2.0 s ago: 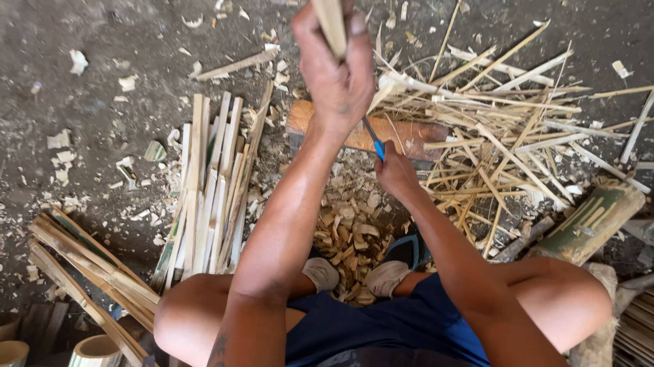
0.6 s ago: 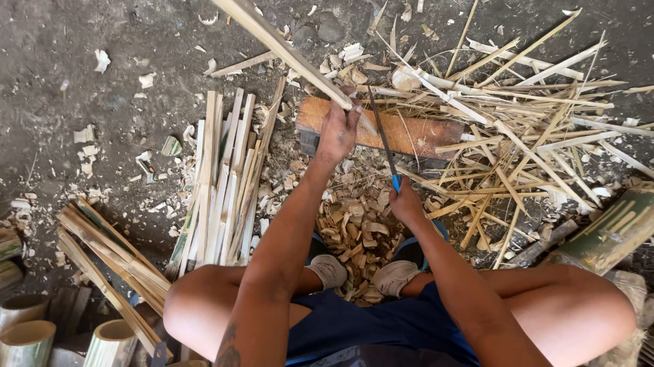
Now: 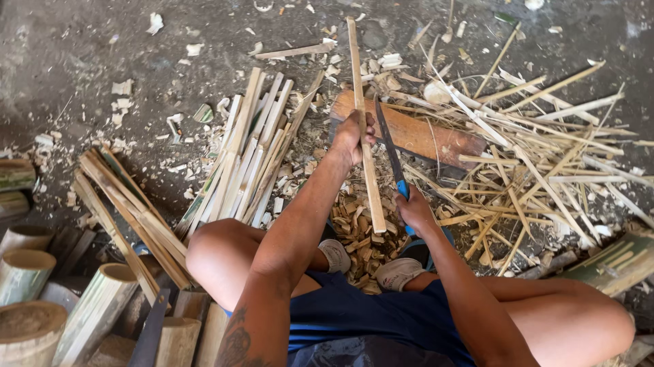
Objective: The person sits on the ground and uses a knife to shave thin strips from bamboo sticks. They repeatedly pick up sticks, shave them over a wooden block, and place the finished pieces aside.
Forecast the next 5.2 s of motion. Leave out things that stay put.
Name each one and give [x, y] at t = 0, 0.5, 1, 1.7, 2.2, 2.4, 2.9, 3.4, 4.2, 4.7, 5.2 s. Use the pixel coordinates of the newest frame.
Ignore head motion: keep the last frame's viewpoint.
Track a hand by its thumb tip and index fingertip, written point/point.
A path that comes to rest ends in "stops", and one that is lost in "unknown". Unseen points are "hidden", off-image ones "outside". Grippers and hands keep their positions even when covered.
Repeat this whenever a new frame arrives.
knife with blue handle: [391, 153] [322, 142] [216, 196] [225, 208] [247, 196] [253, 186] [327, 142] [450, 128] [419, 85] [436, 102] [409, 79]
pale bamboo stick: [362, 122] [244, 95] [171, 193] [157, 196] stops
pale bamboo stick: hidden hidden hidden hidden [232, 170] [229, 140] [199, 119] [389, 61] [409, 73] [420, 73] [401, 69]
left hand: [357, 112]/[368, 120] [235, 90]/[237, 100] [182, 226]/[174, 221] [226, 234]/[231, 226] [233, 211]/[231, 206] [219, 197]/[218, 196] [166, 82]/[155, 73] [386, 23]/[390, 7] [420, 72]/[417, 55] [443, 78]/[436, 62] [414, 72]/[415, 64]
right hand: [394, 195]/[397, 194] [346, 191]/[348, 186] [262, 218]/[271, 217] [268, 235]/[277, 234] [285, 230]/[291, 227] [289, 225]/[300, 224] [341, 200]/[343, 198] [435, 201]/[440, 192] [444, 176]/[443, 165] [455, 173]/[456, 163] [431, 181]/[433, 170]

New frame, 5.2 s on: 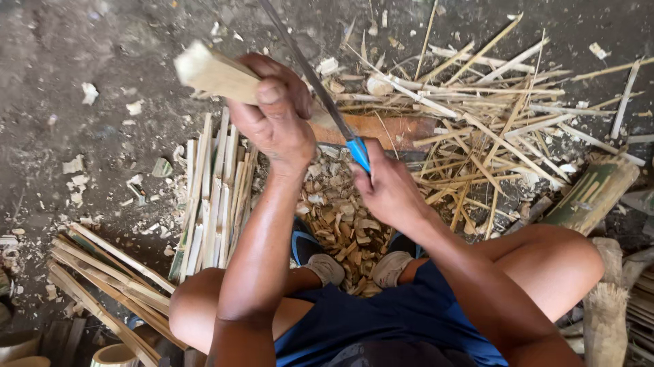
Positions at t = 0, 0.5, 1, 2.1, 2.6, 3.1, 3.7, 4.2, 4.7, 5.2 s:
knife with blue handle: [315, 82] [329, 106] [349, 110] [402, 135] [318, 84] [329, 125] [352, 136] [356, 124] [363, 131] [350, 123]
pale bamboo stick: [261, 90] [239, 73] [209, 66] [261, 64] [276, 100] [269, 119] [237, 97] [214, 78] [231, 56] [257, 38]
left hand: [268, 92]/[280, 79] [259, 85]/[277, 80] [227, 69]/[256, 70] [262, 67]/[263, 34] [288, 120]/[306, 94] [273, 128]/[290, 104] [251, 107]/[268, 90] [235, 94]/[263, 82] [237, 74]/[216, 19] [263, 66]/[228, 5]
right hand: [365, 174]/[366, 163] [354, 171]/[359, 160] [358, 155]/[365, 149] [396, 168]/[396, 169] [361, 160]/[365, 149] [356, 174]/[359, 157] [353, 160]/[357, 152] [361, 159]/[367, 151] [375, 170]/[385, 157] [364, 146]/[372, 126]

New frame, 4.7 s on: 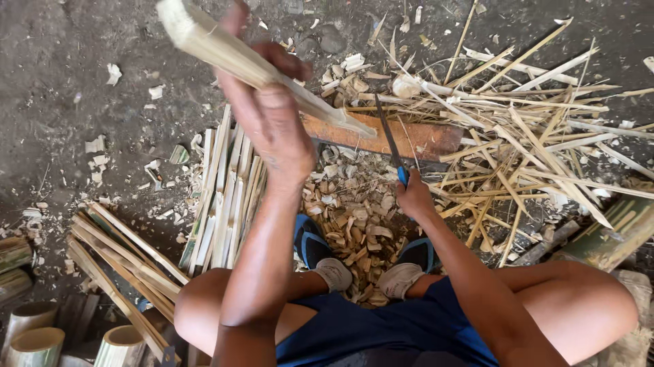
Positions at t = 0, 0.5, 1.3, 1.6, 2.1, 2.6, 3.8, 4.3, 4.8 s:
knife with blue handle: [390, 141] [383, 144] [402, 125] [385, 144] [385, 139] [388, 84] [431, 146] [419, 155] [371, 106]
pale bamboo stick: [268, 77] [298, 65] [343, 54] [335, 62] [343, 55] [352, 45] [250, 61] [317, 62] [288, 93]
left hand: [273, 100]/[254, 35] [302, 97]/[270, 26] [350, 58]/[313, 7] [342, 80]/[353, 53] [352, 75]/[359, 62] [358, 67]/[361, 54] [289, 72]/[229, 65] [357, 96]/[356, 84] [279, 94]/[302, 69]
right hand: [399, 182]/[410, 169] [395, 170]/[406, 150] [409, 172]/[412, 157] [394, 173]/[402, 168] [391, 167]/[396, 165] [393, 151]/[403, 146] [416, 187]/[424, 190] [410, 201]/[421, 195] [394, 197]/[399, 183]

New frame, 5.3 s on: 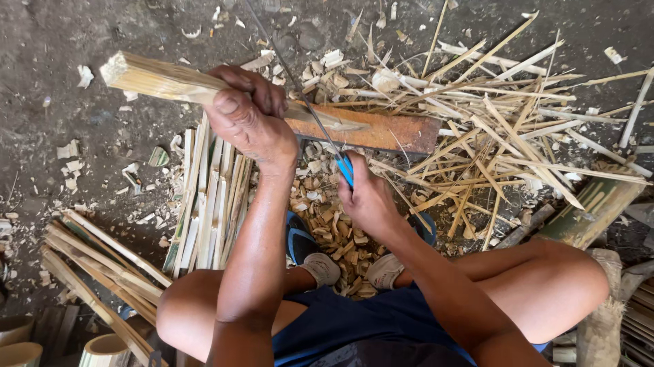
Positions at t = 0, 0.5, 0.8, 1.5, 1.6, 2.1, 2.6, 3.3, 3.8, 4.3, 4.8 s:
knife with blue handle: [307, 104] [336, 139] [334, 121] [362, 138] [340, 105] [322, 120] [344, 133] [373, 165] [325, 88] [345, 118] [352, 129]
pale bamboo stick: [225, 94] [221, 90] [213, 79] [251, 95] [251, 99] [238, 113] [221, 86] [233, 72] [245, 77] [267, 45] [258, 36]
left hand: [226, 109]/[251, 90] [216, 104]/[242, 88] [224, 95]/[248, 83] [255, 108]/[266, 79] [261, 109]/[281, 90] [251, 125]/[270, 105] [220, 96]/[250, 80] [225, 72]/[256, 67] [282, 63]/[275, 62] [285, 31]/[278, 20] [266, 24]/[249, 12]
right hand: [352, 175]/[355, 154] [357, 180]/[361, 167] [351, 173]/[358, 158] [372, 181]/[374, 177] [362, 177]/[365, 165] [354, 169]/[356, 157] [355, 169]/[361, 154] [378, 189]/[385, 183] [352, 159]/[356, 141] [359, 164]/[362, 156] [361, 160]/[371, 147]

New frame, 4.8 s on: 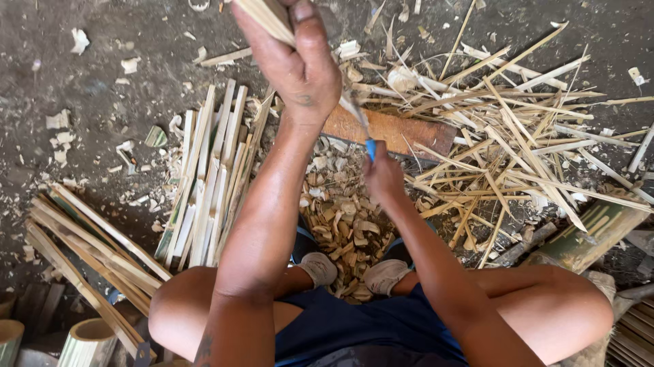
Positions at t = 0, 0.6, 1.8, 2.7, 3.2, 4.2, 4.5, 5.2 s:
knife with blue handle: [365, 131] [372, 129] [380, 149] [377, 153] [287, 166] [189, 263] [207, 239] [220, 181]
pale bamboo stick: [288, 33] [336, 23] [298, 70] [299, 124] [208, 145] [103, 316] [114, 307] hidden
pale bamboo stick: hidden hidden hidden hidden hidden hidden [179, 206] [133, 206]
left hand: [298, 21]/[281, 7] outside [341, 108]/[333, 95] [285, 106]/[301, 116] [191, 124]/[194, 130] [130, 320]/[98, 318] [178, 262]/[181, 251] [152, 256]/[146, 252]
right hand: [372, 164]/[383, 151] [375, 154]/[382, 145] [391, 196]/[398, 190] [384, 200]/[392, 199] [327, 209]/[329, 205] [243, 273]/[253, 265] [260, 261]/[264, 254] [264, 236]/[273, 229]

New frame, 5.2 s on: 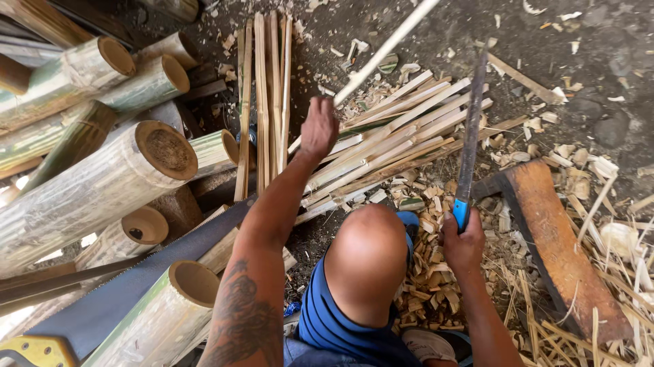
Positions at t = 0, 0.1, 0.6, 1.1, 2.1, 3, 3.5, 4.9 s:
knife with blue handle: [471, 138] [484, 133] [539, 197] outside outside outside outside [595, 256]
pale bamboo stick: [368, 69] [356, 57] [518, 53] outside outside outside outside outside
left hand: [330, 114]/[329, 107] [332, 99]/[330, 87] outside outside outside outside outside outside
right hand: [447, 211]/[451, 211] [454, 212]/[458, 212] [496, 263]/[499, 257] [579, 327]/[583, 326] outside outside [648, 340]/outside [572, 272]/[574, 275]

